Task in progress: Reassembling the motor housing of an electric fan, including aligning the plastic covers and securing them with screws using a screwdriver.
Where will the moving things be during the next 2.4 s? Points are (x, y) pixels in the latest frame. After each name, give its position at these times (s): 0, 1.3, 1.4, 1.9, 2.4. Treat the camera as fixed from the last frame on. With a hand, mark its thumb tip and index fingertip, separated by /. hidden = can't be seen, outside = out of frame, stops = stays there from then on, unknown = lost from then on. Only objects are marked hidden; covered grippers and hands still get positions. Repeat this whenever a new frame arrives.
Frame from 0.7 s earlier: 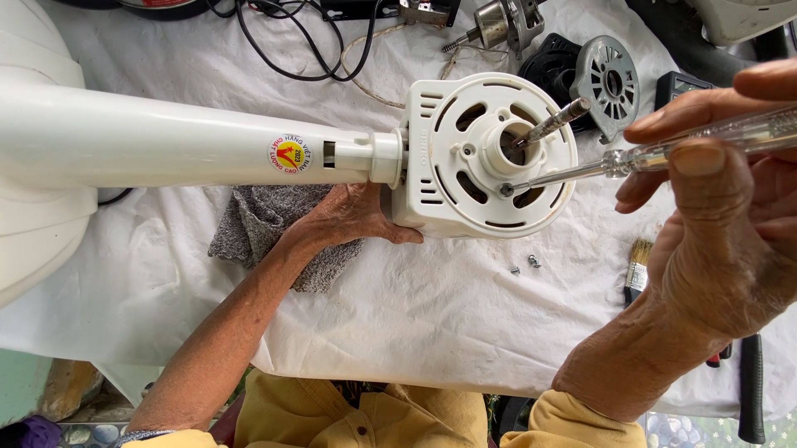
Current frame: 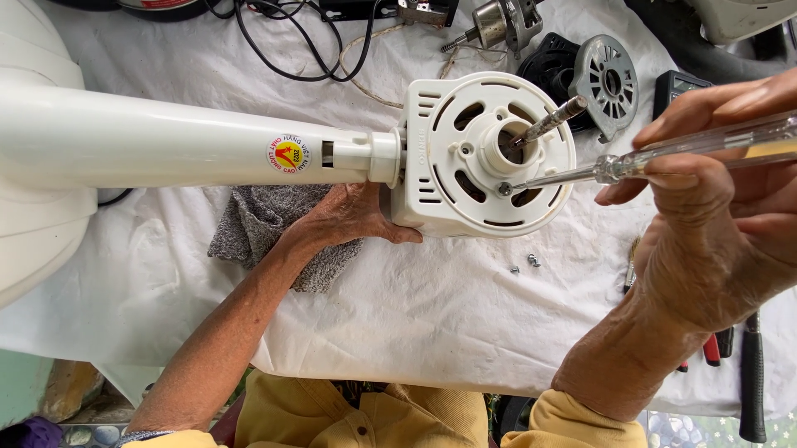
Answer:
clear-handled screwdriver: (654, 159) (646, 151) (644, 155) (669, 160) (680, 155)
right hand: (671, 142)/(726, 112) (740, 138)/(755, 47) (699, 130)/(751, 82) (731, 158)/(724, 110) (752, 146)/(771, 85)

